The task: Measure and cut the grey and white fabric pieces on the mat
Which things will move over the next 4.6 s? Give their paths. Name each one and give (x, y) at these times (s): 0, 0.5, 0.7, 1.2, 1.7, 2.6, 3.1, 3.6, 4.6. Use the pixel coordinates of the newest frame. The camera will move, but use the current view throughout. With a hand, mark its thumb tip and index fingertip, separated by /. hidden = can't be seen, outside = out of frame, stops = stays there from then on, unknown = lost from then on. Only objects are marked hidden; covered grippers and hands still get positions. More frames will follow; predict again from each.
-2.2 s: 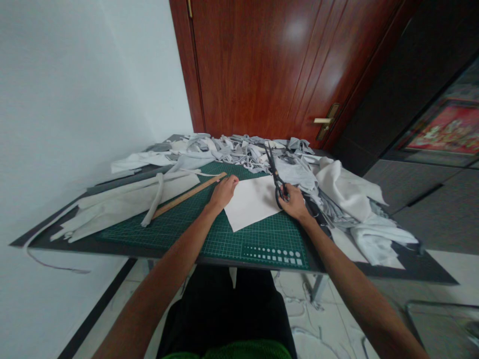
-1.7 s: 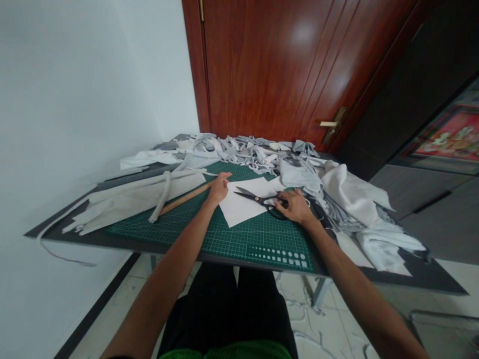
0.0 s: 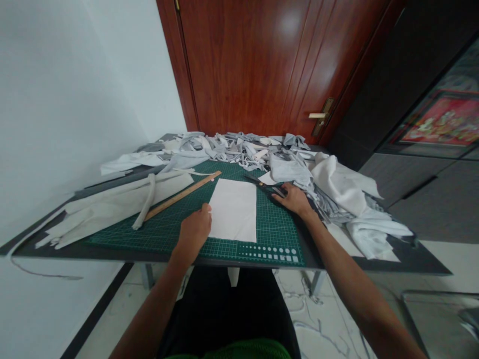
black scissors: (265, 185) (260, 191) (260, 195) stops
white rectangular fabric piece: (234, 209) (225, 221) (219, 222) stops
wooden ruler: (182, 195) (182, 195) (182, 195) (182, 195) (182, 196) (163, 210) (162, 236) (217, 224) (220, 233)
small pink tailor's chalk: (212, 179) (212, 179) (212, 179) (212, 179) (212, 179) (220, 180) (225, 180) (248, 246) (264, 225)
left hand: (208, 215)/(210, 212) (198, 222)/(201, 223) (203, 199)/(206, 197) (208, 198)/(211, 197) (184, 193)/(183, 193) (165, 210)/(170, 213) (171, 234)/(175, 237) (220, 220)/(226, 222) (233, 228)/(240, 229)
right hand: (273, 194)/(280, 188) (269, 197)/(275, 195) (281, 189)/(280, 191) (289, 202)/(289, 201) (287, 198)/(289, 199) (214, 181)/(213, 180) (223, 179)/(225, 183) (249, 247)/(246, 250) (265, 226)/(265, 230)

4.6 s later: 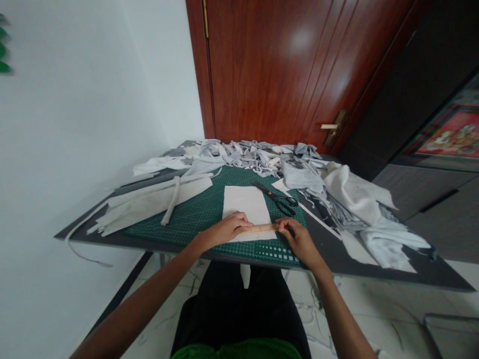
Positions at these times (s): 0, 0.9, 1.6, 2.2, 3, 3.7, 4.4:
left hand: (250, 227)/(255, 229) (219, 238)/(224, 233) (218, 239)/(223, 236) (219, 239)/(225, 238) (219, 240)/(226, 237) stops

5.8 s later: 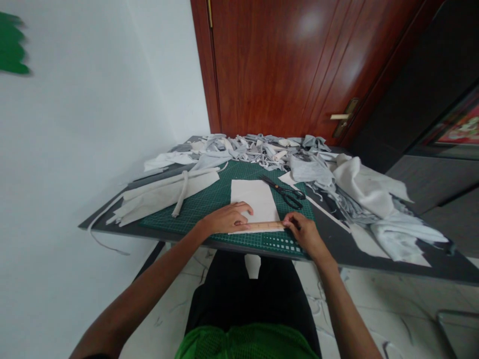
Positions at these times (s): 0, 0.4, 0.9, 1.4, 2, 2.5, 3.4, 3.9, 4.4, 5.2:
small pink tailor's chalk: (284, 222) (284, 223) (254, 230) (229, 231) (227, 232) (227, 232) (228, 232) (231, 232) (235, 231) (244, 229)
left hand: (250, 229)/(237, 231) (249, 222)/(256, 227) stops
right hand: (284, 221)/(285, 223) (284, 221)/(285, 224) (254, 230)/(254, 231) (231, 231)/(227, 231) (229, 233)/(224, 234) (229, 232)/(225, 233) (230, 233)/(227, 234) (234, 232)/(230, 233) (238, 232)/(235, 232) (247, 231)/(243, 228)

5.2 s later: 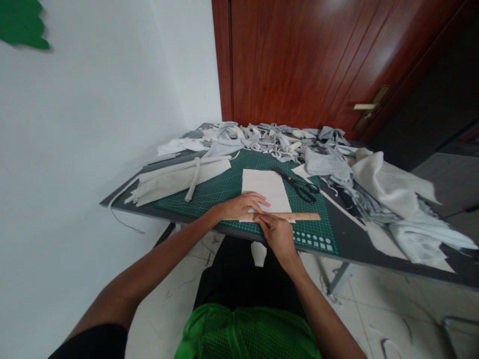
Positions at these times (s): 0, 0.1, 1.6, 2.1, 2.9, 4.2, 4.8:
black scissors: (295, 183) (295, 183) (295, 183) (295, 183) (293, 180) (308, 188) (334, 187)
wooden ruler: (271, 216) (271, 216) (272, 217) (271, 217) (272, 214) (203, 178) (196, 197)
small pink tailor's chalk: (254, 217) (255, 217) (280, 219) (298, 218) (270, 188) (270, 188) (307, 197)
left hand: (260, 209)/(264, 219) (260, 209)/(264, 219) (260, 209)/(264, 218) (257, 209)/(264, 219) (262, 217)/(266, 215) (189, 180)/(199, 173) (309, 209)/(308, 191)
right hand: (257, 219)/(253, 217) (258, 219)/(253, 217) (284, 218)/(279, 218) (301, 218)/(297, 218) (302, 178)/(297, 179) (311, 197)/(321, 202) (335, 203)/(336, 211)

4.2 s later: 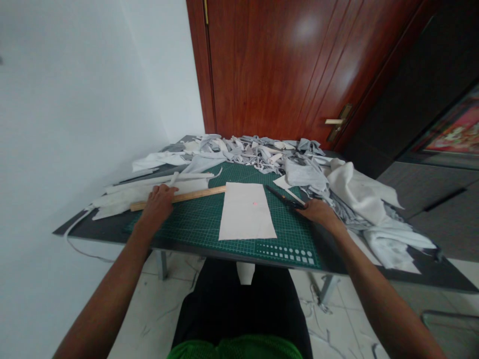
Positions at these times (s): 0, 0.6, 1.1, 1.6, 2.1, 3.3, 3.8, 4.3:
black scissors: (290, 200) (313, 199) (318, 205) (331, 206) (333, 208) (349, 212) (399, 263) (368, 278)
white rectangular fabric piece: (246, 209) (246, 209) (250, 210) (254, 216) (264, 218) (252, 231) stops
wooden ruler: (181, 197) (171, 220) stops
small pink tailor's chalk: (253, 203) (290, 211) (329, 227) stops
left hand: (167, 199)/(178, 191) (292, 223)/(290, 205) (233, 222)/(242, 211) (255, 234)/(256, 222) (274, 254)/(279, 244) (262, 270)/(266, 265) (274, 250)/(283, 283) (284, 272)/(286, 259)
right hand: (293, 209)/(304, 214) (315, 216)/(317, 223) (318, 224)/(323, 230) (322, 223)/(327, 233) (323, 223)/(327, 233) (333, 224)/(336, 234) (371, 282)/(357, 285) unknown

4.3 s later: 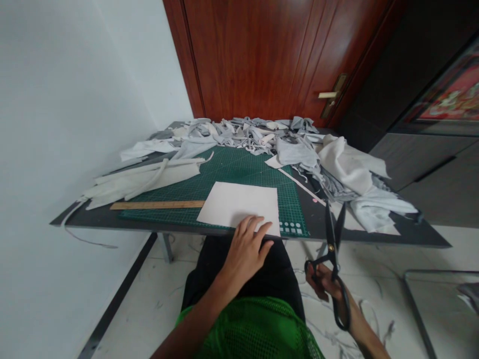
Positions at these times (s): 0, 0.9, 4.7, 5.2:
black scissors: (346, 241) (302, 266) (262, 178) (263, 177)
white rectangular fabric piece: (242, 206) (248, 212) (216, 182) (216, 182)
left hand: (272, 243)/(274, 231) (272, 243)/(272, 267) (246, 158)/(250, 165) (246, 159)/(249, 167)

